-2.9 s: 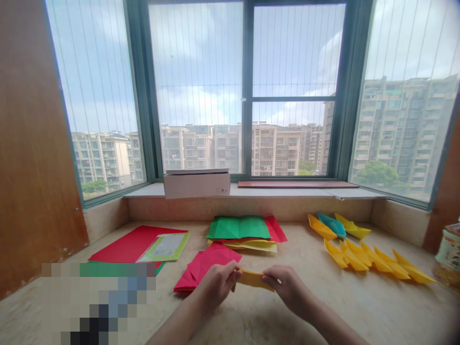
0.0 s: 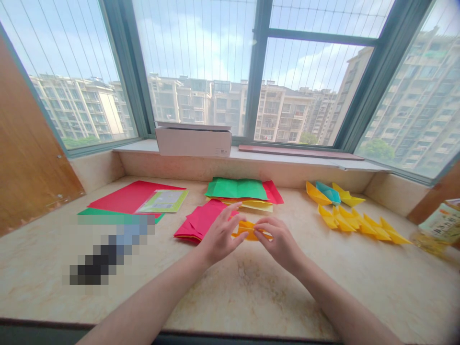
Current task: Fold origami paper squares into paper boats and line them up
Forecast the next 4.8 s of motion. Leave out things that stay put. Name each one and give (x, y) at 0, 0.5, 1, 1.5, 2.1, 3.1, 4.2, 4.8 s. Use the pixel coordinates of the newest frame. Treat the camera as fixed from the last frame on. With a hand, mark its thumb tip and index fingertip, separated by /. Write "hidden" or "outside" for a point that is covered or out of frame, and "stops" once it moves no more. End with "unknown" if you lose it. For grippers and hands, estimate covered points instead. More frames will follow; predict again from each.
yellow paper boat: (249, 231) (249, 235) (253, 233) (256, 235) (254, 235) (259, 225) hidden (404, 248)
left hand: (246, 233)/(247, 222) (245, 234)/(246, 235) (244, 233)/(250, 235) (247, 233)/(249, 235) (247, 232)/(249, 233) (242, 223)/(245, 220) (240, 222)/(240, 228) (227, 213)/(226, 218)
right hand: (256, 232)/(253, 232) (253, 235)/(249, 236) (253, 235)/(250, 237) (253, 234)/(249, 231) (253, 234)/(252, 237) (264, 228)/(264, 229) unknown

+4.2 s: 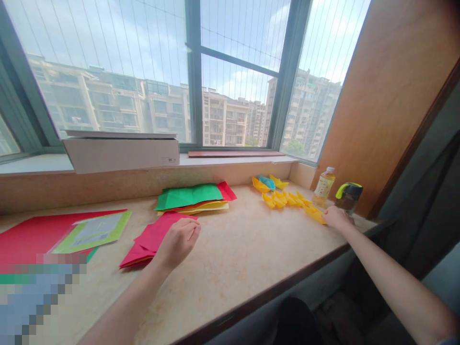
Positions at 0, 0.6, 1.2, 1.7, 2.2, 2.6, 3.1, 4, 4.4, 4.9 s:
creased red paper square: (158, 233) (158, 233) (176, 235) (199, 235) (208, 224) (206, 226) (210, 227) (209, 230) stops
left hand: (200, 227)/(201, 233) (185, 223)/(185, 229) (174, 235)/(167, 240) (189, 235)/(193, 232) (196, 223)/(201, 223) (195, 219)/(199, 219) (194, 219)/(198, 216) (191, 217)/(192, 215) (186, 223)/(190, 221) (190, 220)/(189, 221)

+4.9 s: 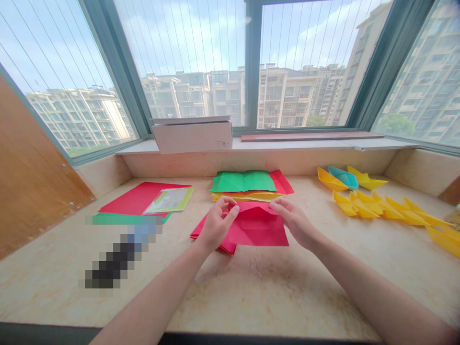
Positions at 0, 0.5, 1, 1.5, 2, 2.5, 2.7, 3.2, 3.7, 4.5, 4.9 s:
creased red paper square: (256, 223) (256, 222) (254, 229) (255, 247) (252, 239) (254, 231) (256, 231) (251, 213) (254, 208) (258, 211) (261, 216)
left hand: (237, 207)/(237, 207) (239, 203)/(238, 210) (244, 211)/(245, 216) (251, 224)/(253, 230) (247, 220)/(244, 233) (243, 210)/(242, 224) (243, 209)/(238, 225) (238, 203)/(241, 203) (247, 212)/(249, 209) (256, 224)/(251, 208) (258, 229)/(252, 203)
right hand: (272, 204)/(271, 210) (272, 201)/(268, 210) (268, 206)/(265, 218) (257, 225)/(253, 227) (263, 221)/(261, 225) (270, 210)/(269, 217) (272, 209)/(272, 215) (278, 207)/(270, 194) (274, 206)/(273, 213) (272, 206)/(278, 193) (273, 202)/(269, 203)

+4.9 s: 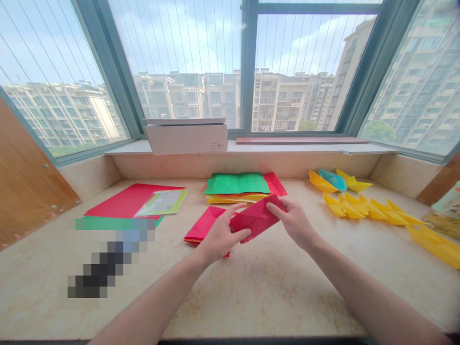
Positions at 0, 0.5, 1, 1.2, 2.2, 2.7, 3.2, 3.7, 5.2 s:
creased red paper square: (256, 218) (259, 208) (255, 211) (254, 210) (251, 249) (253, 241) (259, 248) (258, 242) (263, 243)
left hand: (253, 231)/(247, 206) (249, 218)/(243, 212) (246, 213)/(245, 217) (244, 212)/(242, 216) (260, 237)/(259, 243) (256, 224)/(256, 233) (255, 225)/(256, 227) (253, 221)/(258, 225) (251, 220)/(253, 227)
right hand: (267, 204)/(264, 205) (274, 199)/(270, 199) (270, 202)/(266, 203) (272, 201)/(266, 207) (254, 222)/(251, 222) (255, 218)/(258, 198) (257, 216)/(253, 219) (256, 217)/(250, 218) (251, 225)/(249, 225)

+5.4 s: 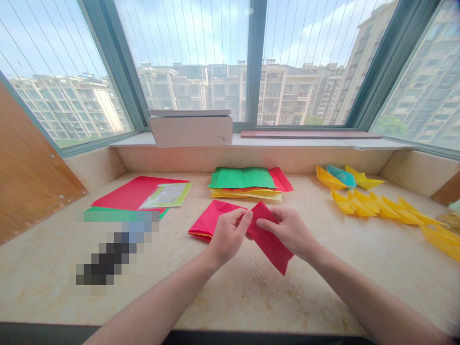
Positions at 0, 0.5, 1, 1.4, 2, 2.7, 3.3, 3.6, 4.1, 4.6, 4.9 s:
creased red paper square: (270, 238) (270, 239) (269, 242) (261, 226) (258, 213) (270, 246) (248, 197) (281, 202) (264, 237) (265, 233) (268, 238)
left hand: (257, 213)/(259, 222) (257, 215)/(257, 223) (256, 215)/(256, 224) (247, 205)/(246, 212) (239, 199)/(235, 209) (254, 216)/(248, 225) (228, 194)/(226, 204) (254, 215)/(253, 220) (258, 215)/(253, 221) (257, 215)/(257, 223) (258, 215)/(254, 229)
right hand: (257, 221)/(256, 221) (257, 220)/(255, 221) (255, 227)/(254, 226) (259, 231)/(257, 231) (272, 203)/(271, 214) (260, 224)/(272, 237) (268, 216)/(253, 210) (275, 198)/(272, 195) (263, 218)/(256, 233) (265, 212)/(255, 223) (260, 220)/(255, 225)

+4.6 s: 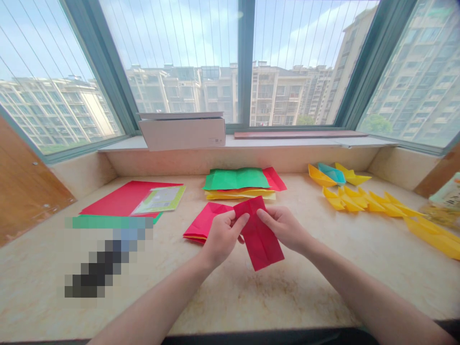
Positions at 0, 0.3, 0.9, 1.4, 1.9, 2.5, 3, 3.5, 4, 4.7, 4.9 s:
creased red paper square: (259, 233) (261, 238) (263, 240) (266, 253) (255, 230) (241, 202) (251, 197) (256, 226) (250, 236) (249, 238) (250, 240)
left hand: (251, 216)/(251, 224) (251, 216)/(249, 230) (245, 211)/(242, 228) (253, 219)/(248, 232) (242, 210)/(243, 217) (222, 195)/(226, 204) (239, 203)/(239, 206) (244, 209)/(248, 219) (254, 220)/(256, 226) (254, 219)/(256, 226) (254, 219)/(260, 227)
right hand: (258, 212)/(249, 223) (253, 220)/(249, 225) (253, 223)/(251, 228) (251, 237)/(249, 240) (256, 235)/(253, 235) (253, 229)/(243, 213) (258, 209)/(254, 217) (265, 226)/(270, 236) (263, 217)/(264, 233) (258, 220)/(264, 231) (257, 219)/(258, 229)

